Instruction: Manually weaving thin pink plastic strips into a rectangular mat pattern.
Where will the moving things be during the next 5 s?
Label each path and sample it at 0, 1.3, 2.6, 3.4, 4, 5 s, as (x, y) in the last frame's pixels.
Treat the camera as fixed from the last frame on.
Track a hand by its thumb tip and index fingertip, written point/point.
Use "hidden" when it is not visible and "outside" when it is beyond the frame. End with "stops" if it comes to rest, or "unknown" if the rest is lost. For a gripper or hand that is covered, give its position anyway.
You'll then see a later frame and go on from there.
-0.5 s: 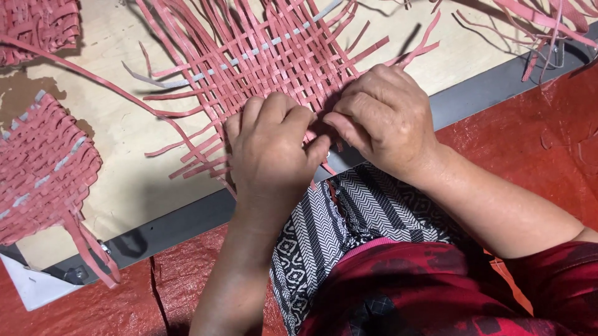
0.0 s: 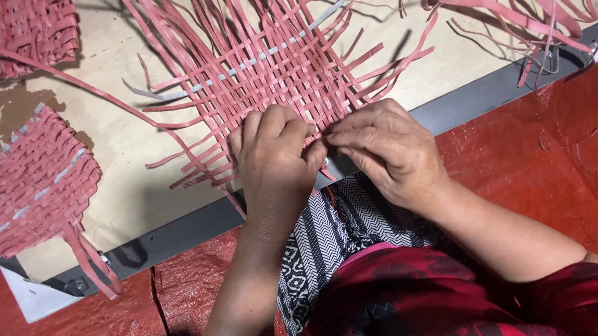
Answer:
left hand: (321, 145)/(309, 138) (314, 136)/(310, 137) (311, 153)/(302, 116) (316, 135)/(301, 118) (317, 125)/(304, 117) (324, 125)/(302, 116)
right hand: (338, 148)/(331, 137) (325, 123)/(316, 120) (322, 126)/(327, 123) (348, 134)/(327, 130) (400, 108)/(372, 89) (354, 139)/(357, 131)

